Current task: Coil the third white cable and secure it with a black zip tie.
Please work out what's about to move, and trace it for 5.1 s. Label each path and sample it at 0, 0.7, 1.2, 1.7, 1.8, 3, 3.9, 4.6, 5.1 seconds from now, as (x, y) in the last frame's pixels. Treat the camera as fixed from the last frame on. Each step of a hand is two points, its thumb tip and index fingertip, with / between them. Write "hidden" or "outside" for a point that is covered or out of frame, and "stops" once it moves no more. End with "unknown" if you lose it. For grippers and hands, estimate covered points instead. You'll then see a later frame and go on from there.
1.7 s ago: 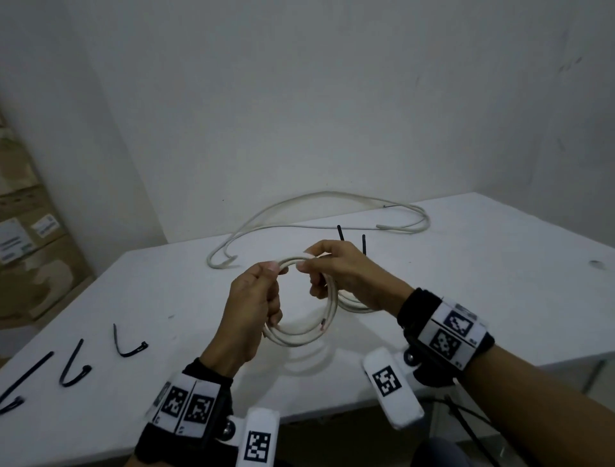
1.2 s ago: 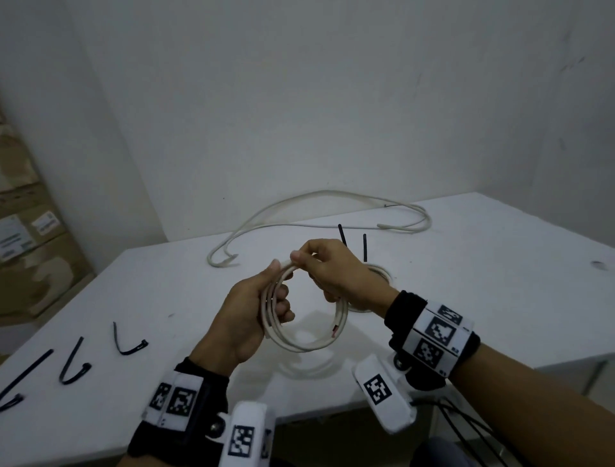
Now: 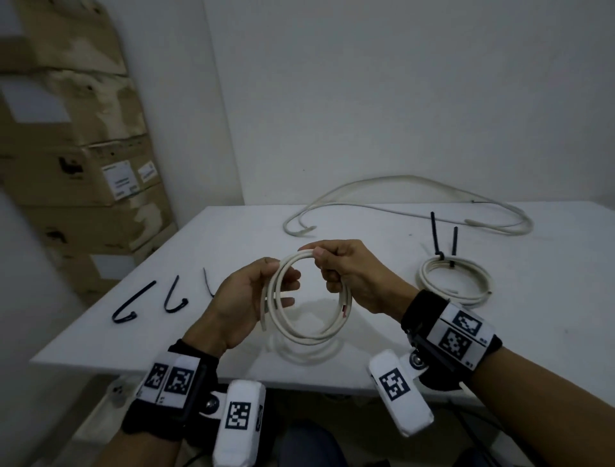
small coiled white cable: (307, 339) (319, 327) (328, 330) (285, 347) (270, 349) (245, 330) (412, 329) (413, 331) (420, 310)
black zip tie: (208, 285) (208, 285) (208, 285) (208, 285) (208, 285) (296, 229) (409, 222) (430, 258) (436, 258)
left hand: (276, 266)/(295, 273) (282, 276)/(296, 276) (308, 287)/(308, 279) (286, 260)/(288, 257) (268, 261)/(273, 263) (232, 251)/(235, 250) (402, 229)/(404, 242) (411, 244)/(418, 244) (413, 247)/(425, 247)
right hand: (315, 250)/(300, 254) (328, 239)/(313, 242) (336, 244)/(323, 246) (290, 256)/(285, 240) (273, 259)/(274, 251) (304, 252)/(310, 255) (427, 266)/(441, 262) (438, 236)/(445, 221) (437, 237)/(429, 220)

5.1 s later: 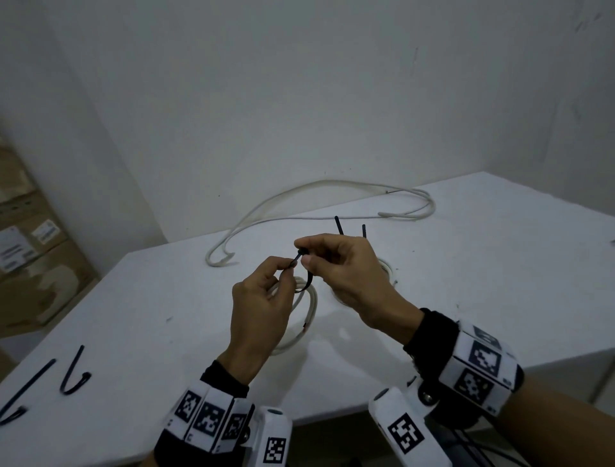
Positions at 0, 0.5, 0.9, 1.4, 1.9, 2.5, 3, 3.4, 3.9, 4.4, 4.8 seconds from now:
small coiled white cable: (304, 330) (309, 319) (312, 321) (320, 368) (318, 378) (340, 382) (328, 336) (340, 330) (364, 299) (365, 289) (367, 291)
black zip tie: (307, 275) (318, 279) (318, 290) (314, 276) (319, 257) (340, 253) (289, 214) (309, 222) (341, 229) (345, 228) (347, 233)
left hand: (289, 268)/(298, 266) (297, 269)/(303, 268) (300, 270)/(310, 274) (307, 248)/(318, 245) (312, 271)/(323, 267) (338, 269)/(351, 274) (296, 232)/(311, 236) (313, 266)/(320, 267) (352, 287)/(345, 270) (358, 276)/(343, 270) (356, 275)/(338, 275)
right hand: (304, 255)/(294, 239) (316, 255)/(306, 242) (315, 269)/(304, 256) (311, 249)/(310, 251) (312, 224)/(318, 228) (331, 207)/(337, 213) (337, 257)/(336, 267) (355, 261)/(349, 277) (381, 262)/(382, 263) (378, 256)/(382, 258) (381, 256)/(389, 256)

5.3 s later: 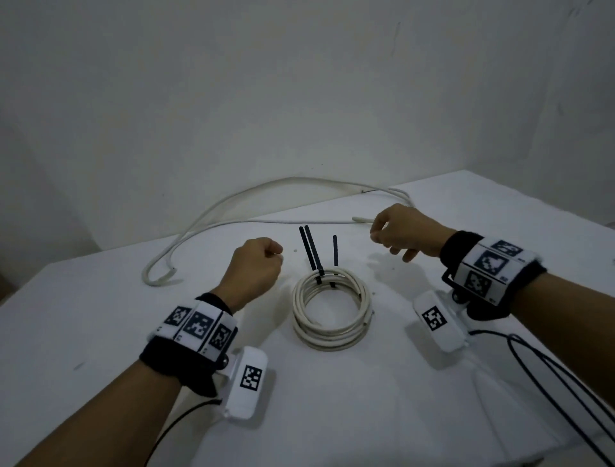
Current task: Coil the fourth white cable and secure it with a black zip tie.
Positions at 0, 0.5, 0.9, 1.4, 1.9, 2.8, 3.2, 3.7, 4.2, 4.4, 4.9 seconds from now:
thick white cable with plug: (281, 179) (281, 179) (311, 194) (262, 150) (161, 93) (346, 20) (368, 94) outside outside outside outside
left hand: (278, 252)/(281, 244) (282, 237)/(280, 237) (290, 195)/(284, 187) (243, 163)/(174, 84) (181, 82)/outside (226, 102)/(230, 153) (274, 98)/(275, 166) outside unknown
right hand: (376, 235)/(374, 240) (386, 219)/(390, 222) (379, 120)/(384, 130) outside unknown

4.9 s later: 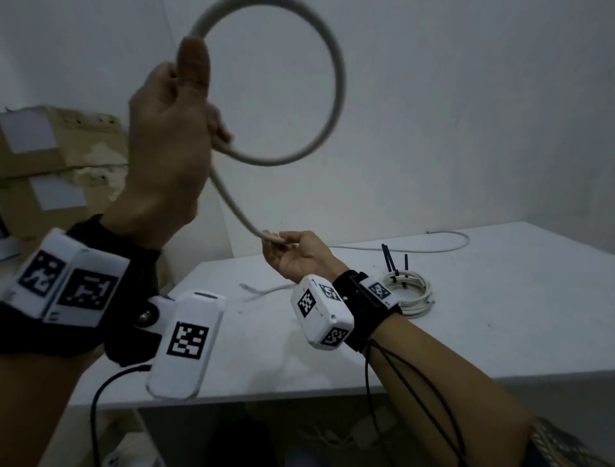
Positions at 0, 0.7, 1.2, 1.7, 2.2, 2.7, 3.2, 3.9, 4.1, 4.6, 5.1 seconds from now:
thick white cable with plug: (269, 162) (306, 300) (391, 356) (409, 385) (412, 397) (417, 388) (422, 387) (421, 372) (413, 374) (417, 369) (415, 382)
left hand: (187, 34)/(205, 90) (204, 248)/(206, 276) (329, 265)/(327, 289) (405, 284)/(384, 299) (430, 302)/(420, 313) (431, 298)/(431, 303) (433, 307)/(426, 308) (400, 288)/(404, 291) (396, 293)/(405, 296) (389, 290)/(396, 281) (390, 301)/(399, 295)
right hand: (277, 237)/(273, 233) (366, 190)/(359, 182) (431, 223)/(420, 224) (408, 249)/(400, 255) (395, 265)/(383, 270) (400, 282)/(393, 290) (399, 281)/(396, 295) (413, 274)/(412, 281) (411, 266)/(412, 283) (415, 270)/(422, 290) (403, 307)/(408, 288)

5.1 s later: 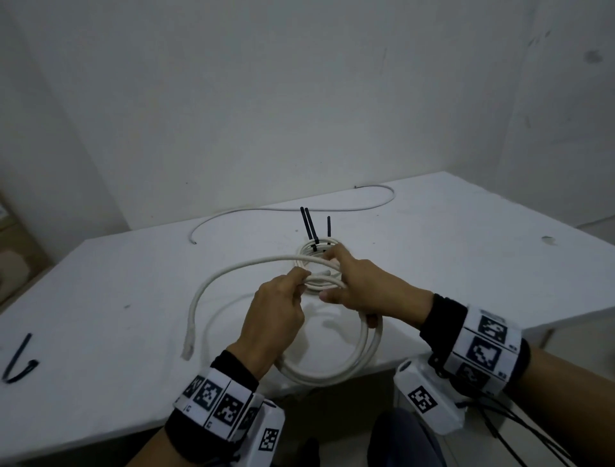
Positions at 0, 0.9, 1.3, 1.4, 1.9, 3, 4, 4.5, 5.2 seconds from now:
thick white cable with plug: (327, 379) (335, 367) (315, 312) (308, 301) (290, 248) (264, 283) (280, 299) (292, 301) (301, 321)
left hand: (301, 284)/(312, 275) (308, 278)/(301, 273) (282, 238)/(273, 205) (276, 234)/(256, 189) (271, 205)/(245, 156) (234, 191)/(242, 215) (244, 209)/(251, 229) (253, 215)/(259, 235) (267, 233)/(269, 255)
right hand: (314, 292)/(322, 266) (312, 269)/(328, 279) (292, 220)/(309, 224) (289, 212)/(306, 216) (302, 188)/(320, 193) (313, 190)/(308, 205) (308, 248)/(307, 254) (330, 231)/(310, 239) (333, 232)/(323, 248)

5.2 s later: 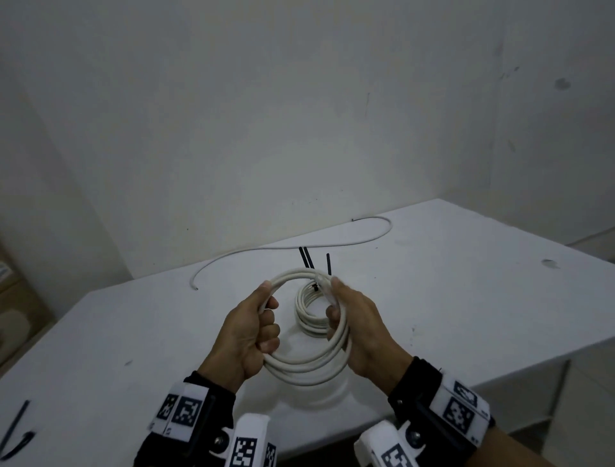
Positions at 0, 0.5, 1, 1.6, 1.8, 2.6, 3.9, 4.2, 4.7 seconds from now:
thick white cable with plug: (306, 371) (301, 399) (294, 418) (275, 420) (263, 393) (222, 404) outside outside (212, 347)
black zip tie: (12, 430) (12, 430) (12, 430) (12, 430) (12, 430) (12, 430) (1, 435) (108, 410) (253, 327)
left hand: (266, 280)/(269, 303) (275, 295)/(274, 319) (298, 296)/(293, 320) (271, 310)/(262, 309) (242, 308)/(239, 323) (174, 309)/(179, 328) outside outside (197, 260)/(192, 270)
right hand: (331, 276)/(322, 292) (326, 280)/(323, 296) (288, 322)/(291, 308) (279, 309)/(290, 317) (280, 294)/(292, 301) (219, 308)/(235, 314) (34, 455)/(20, 448) (111, 419)/(107, 405) (270, 347)/(262, 355)

